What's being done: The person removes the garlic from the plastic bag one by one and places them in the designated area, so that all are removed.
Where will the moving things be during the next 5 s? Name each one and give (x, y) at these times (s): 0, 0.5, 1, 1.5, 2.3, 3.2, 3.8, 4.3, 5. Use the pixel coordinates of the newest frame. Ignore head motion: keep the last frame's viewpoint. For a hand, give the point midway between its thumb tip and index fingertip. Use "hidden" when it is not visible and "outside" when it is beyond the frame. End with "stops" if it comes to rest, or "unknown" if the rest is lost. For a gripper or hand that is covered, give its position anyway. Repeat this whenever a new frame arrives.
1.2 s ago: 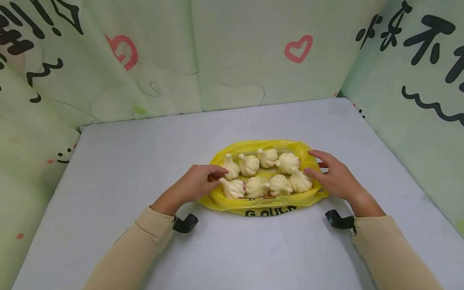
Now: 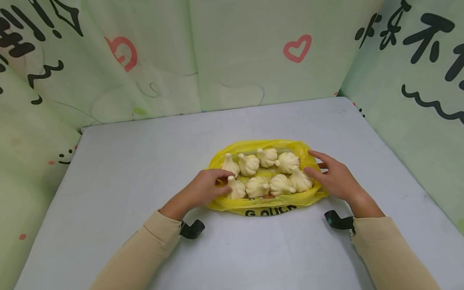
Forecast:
white garlic bulb: (236, 189) (236, 190) (236, 192) (235, 191) (230, 180) (201, 159) (189, 152) stops
left hand: (240, 183) (241, 189) (243, 190) (243, 189) (237, 178) (206, 158) (192, 150) (188, 151) (189, 154)

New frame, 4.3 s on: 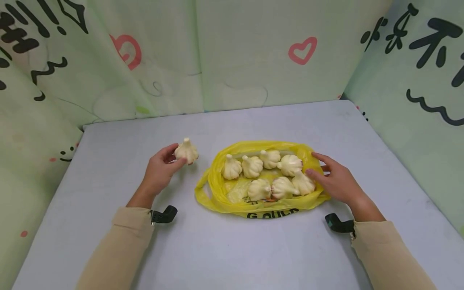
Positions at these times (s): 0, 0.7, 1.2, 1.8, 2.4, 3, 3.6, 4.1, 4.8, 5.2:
left hand: (190, 151) (191, 154) (193, 151) (193, 147) (194, 146) (193, 148) (195, 147) (194, 146) (192, 144) (195, 140)

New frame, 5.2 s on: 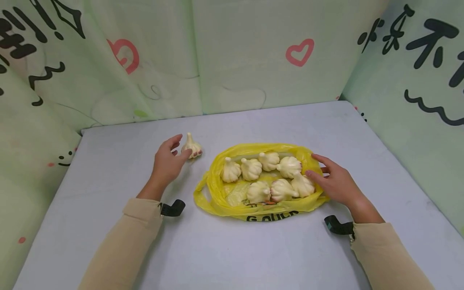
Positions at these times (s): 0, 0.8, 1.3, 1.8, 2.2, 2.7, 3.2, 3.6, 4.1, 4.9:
white garlic bulb: (231, 171) (231, 171) (232, 170) (231, 171) (232, 173) (233, 174) (233, 173) (232, 173) (233, 168) (212, 154)
left hand: (194, 142) (227, 156) (237, 166) (236, 167) (237, 170) (239, 171) (240, 171) (239, 171) (238, 168) (216, 154)

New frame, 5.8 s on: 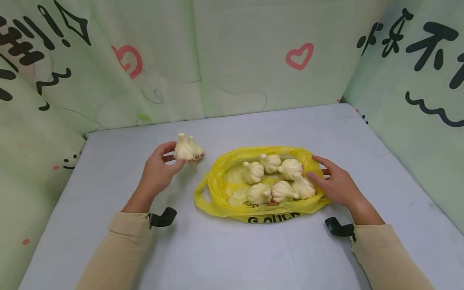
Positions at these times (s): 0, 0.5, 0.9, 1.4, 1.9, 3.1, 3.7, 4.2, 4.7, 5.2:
white garlic bulb: (184, 150) (174, 151) (170, 155) stops
left hand: (189, 151) (177, 152) (173, 156) (174, 157) (174, 156) (174, 154) (173, 153) (170, 150) (175, 152) (174, 152)

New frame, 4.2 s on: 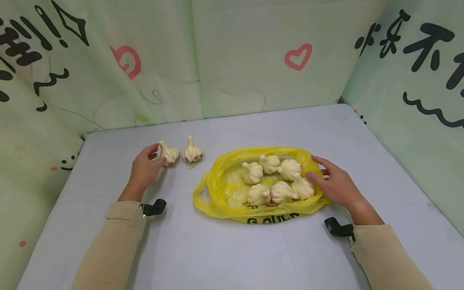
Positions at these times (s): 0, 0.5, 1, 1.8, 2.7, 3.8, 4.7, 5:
left hand: (169, 151) (173, 153) (173, 152) (194, 143) (251, 163) (259, 173) stops

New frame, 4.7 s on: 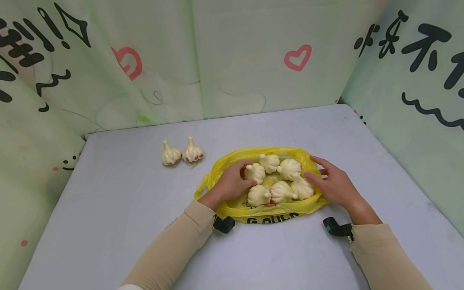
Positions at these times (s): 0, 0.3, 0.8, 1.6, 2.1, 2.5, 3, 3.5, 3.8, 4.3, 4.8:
white garlic bulb: (254, 173) (254, 172) (254, 173) (245, 167) (227, 157) (208, 156) (189, 153) (173, 157) (164, 161) (154, 165) (149, 166)
left hand: (260, 172) (260, 171) (261, 170) (250, 165) (232, 155) (212, 153) (193, 151) (176, 155) (167, 158) (157, 162) (153, 163)

